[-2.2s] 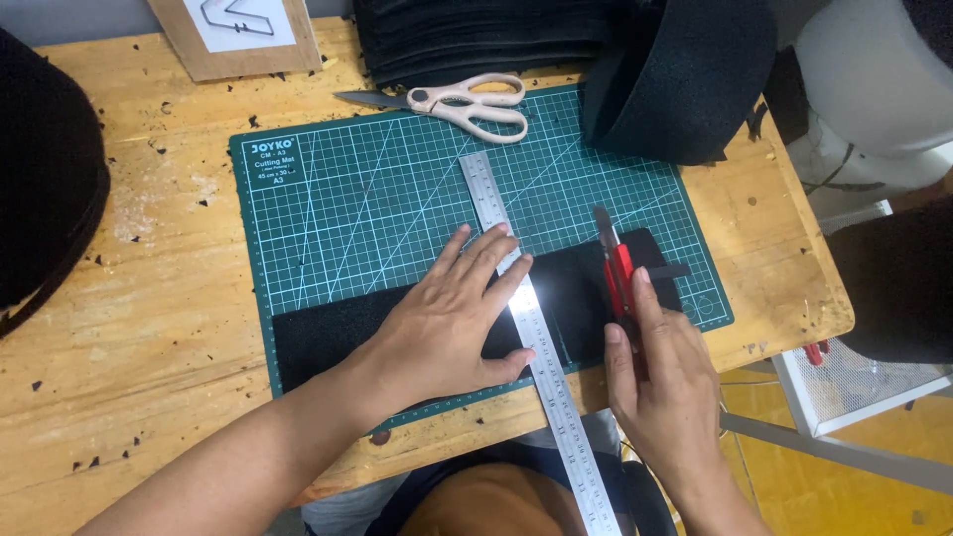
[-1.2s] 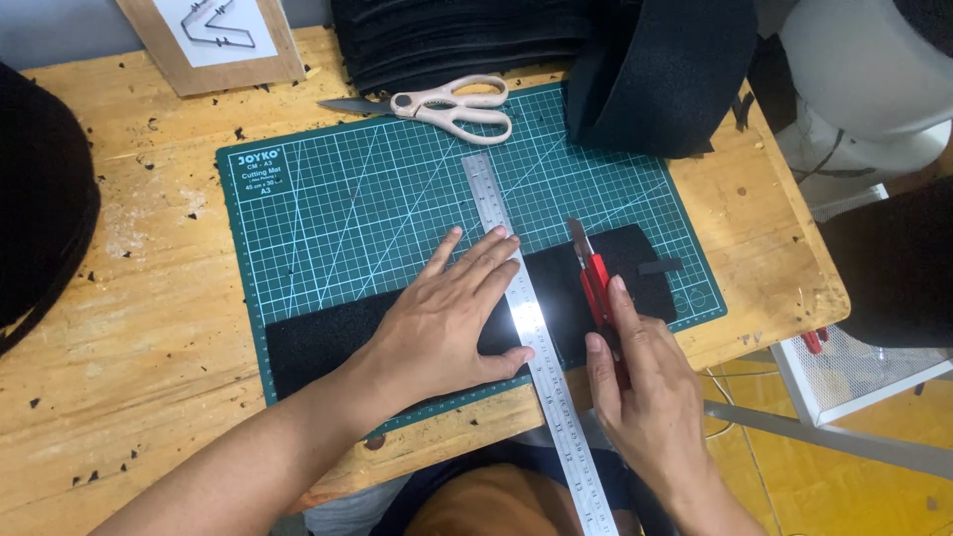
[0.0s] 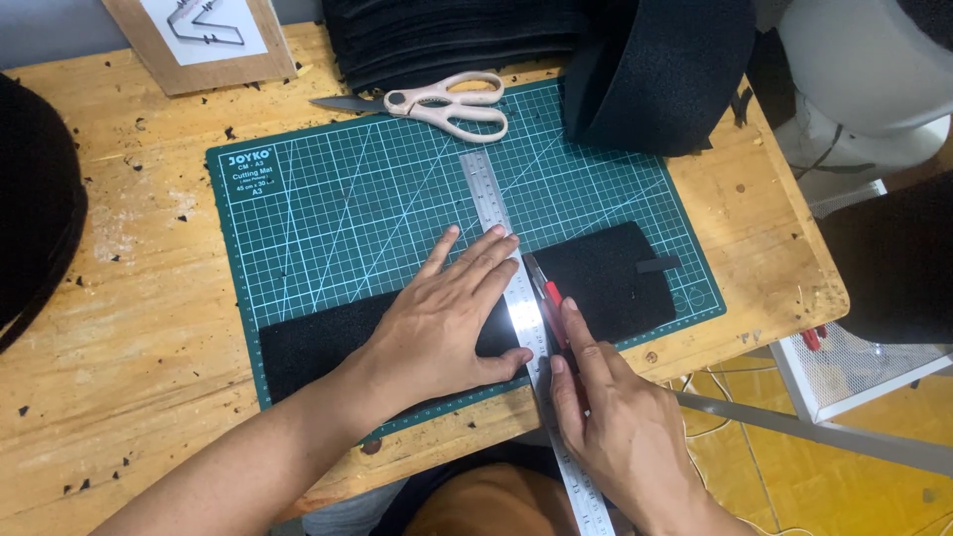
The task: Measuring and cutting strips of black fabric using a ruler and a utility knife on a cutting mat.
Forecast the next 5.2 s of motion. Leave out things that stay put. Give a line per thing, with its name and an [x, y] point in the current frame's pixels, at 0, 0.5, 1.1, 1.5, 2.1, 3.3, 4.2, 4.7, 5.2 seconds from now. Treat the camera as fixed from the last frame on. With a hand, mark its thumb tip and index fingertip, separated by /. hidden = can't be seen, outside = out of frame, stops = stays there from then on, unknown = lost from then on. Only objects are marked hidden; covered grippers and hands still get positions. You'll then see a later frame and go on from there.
red utility knife: [561, 323] [556, 319] [567, 346] [559, 314] [555, 315] [557, 310] [628, 330] [694, 233] [691, 235]
left hand: [530, 359]/[516, 263] [531, 359]/[517, 263] [533, 360]/[516, 261] [531, 360]/[517, 262] [532, 359]/[518, 262] [536, 359]/[517, 262] [531, 356]/[525, 261] [529, 341]/[512, 284] [523, 342]/[511, 266]
right hand: [555, 369]/[566, 301] [551, 368]/[560, 298] [564, 398]/[574, 329] [553, 369]/[563, 299] [549, 370]/[558, 298] [551, 362]/[559, 292] [628, 393]/[646, 316] [689, 279]/[679, 222] [673, 258]/[623, 197]

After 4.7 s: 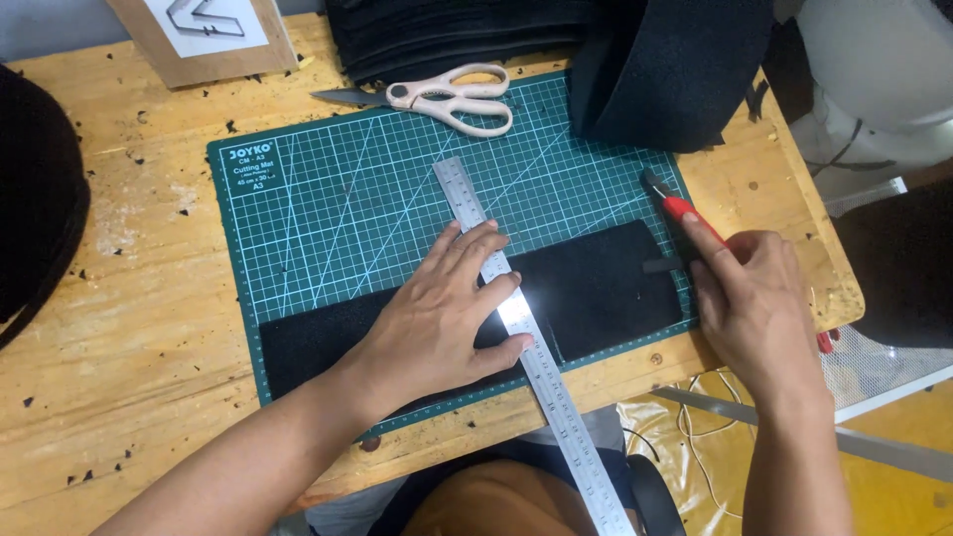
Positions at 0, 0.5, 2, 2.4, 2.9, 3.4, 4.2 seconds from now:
steel ruler: [536, 353] [532, 352] [540, 314] [514, 302] stops
black fabric strip: [488, 317] [491, 318] [616, 175] [622, 116] [544, 160] [608, 115] [473, 203]
left hand: [532, 341]/[516, 282] [525, 342]/[515, 264] [479, 199]/[451, 111] [538, 87]/[552, 81] [528, 66]/[543, 51] [659, 1]/outside [457, 158]/[471, 125]
right hand: [698, 279]/[689, 220] [681, 259]/[631, 195] [733, 100]/[701, 37] outside [595, 71]/outside [672, 130]/outside [500, 209]/[496, 154]

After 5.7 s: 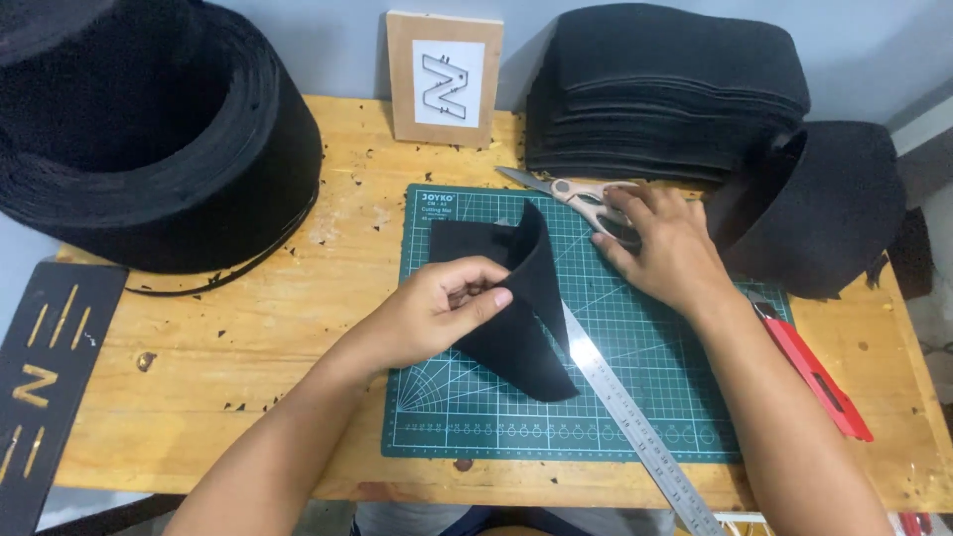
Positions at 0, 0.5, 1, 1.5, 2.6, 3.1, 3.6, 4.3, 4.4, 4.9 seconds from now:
black fabric strip: [524, 305] [522, 304] [515, 303] [509, 302] [513, 340] [526, 354] [528, 345] [524, 348] stops
beige-handled scissors: [582, 199] [619, 238] [683, 337] [618, 416] [569, 349] [578, 358] [581, 346] stops
left hand: [503, 295]/[520, 291] [512, 318]/[527, 262] [498, 297]/[519, 244] [497, 297]/[512, 241] [510, 297]/[521, 299] [520, 307]/[488, 319] [521, 303]/[510, 306] [523, 307]/[507, 310] [523, 307]/[507, 311] [521, 312]/[501, 316]
right hand: [601, 241]/[607, 196] [643, 269]/[636, 220] [729, 387]/[678, 343] [661, 481]/[613, 417] [593, 397]/[549, 356] [603, 410]/[542, 367] [612, 402]/[548, 360] [603, 401]/[555, 362] stops

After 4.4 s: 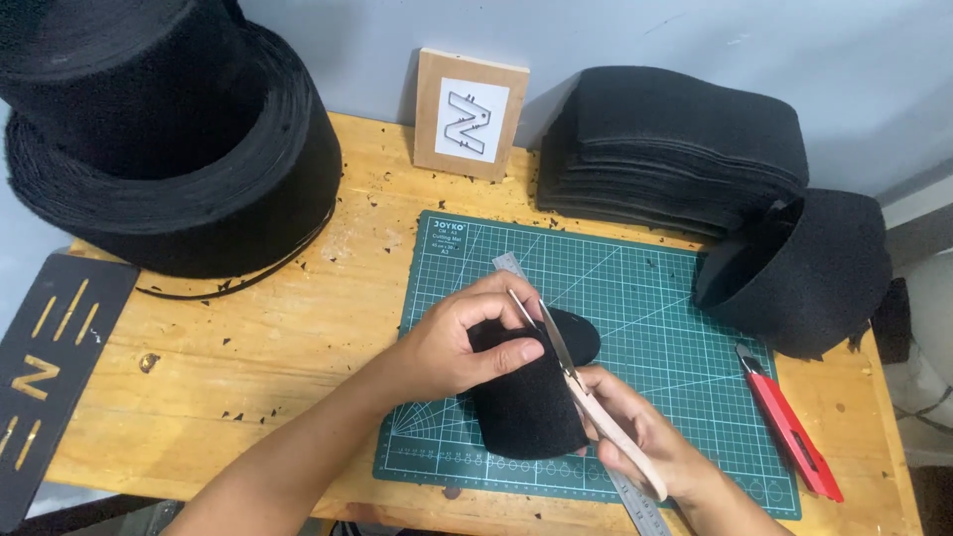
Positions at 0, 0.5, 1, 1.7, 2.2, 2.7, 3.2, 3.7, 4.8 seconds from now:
left hand: [534, 351]/[518, 352] [532, 355]/[511, 355] [524, 342]/[510, 360] [526, 348]/[513, 358] [527, 350]/[510, 362] [527, 353]/[506, 363] [527, 359]/[512, 365] [528, 360]/[518, 365] [534, 365]/[534, 367]

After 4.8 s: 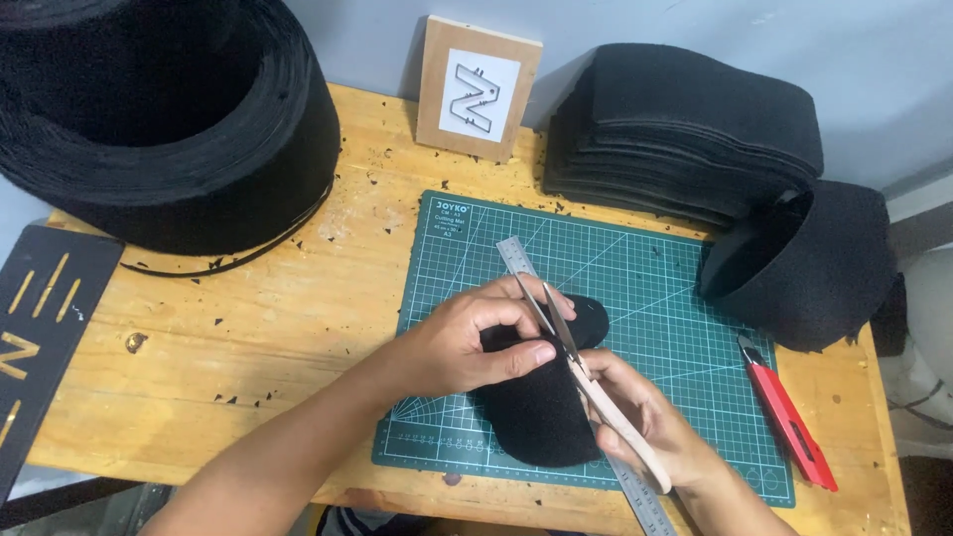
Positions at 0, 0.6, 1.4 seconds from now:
black fabric strip: [539, 396] [541, 397] [542, 332]
beige-handled scissors: [588, 383] [592, 368] [656, 291]
left hand: [546, 354]/[544, 356] [549, 353]/[536, 361] [532, 292]/[522, 299]
right hand: [603, 439]/[564, 382] [601, 426]/[571, 369] [662, 335]/[681, 287]

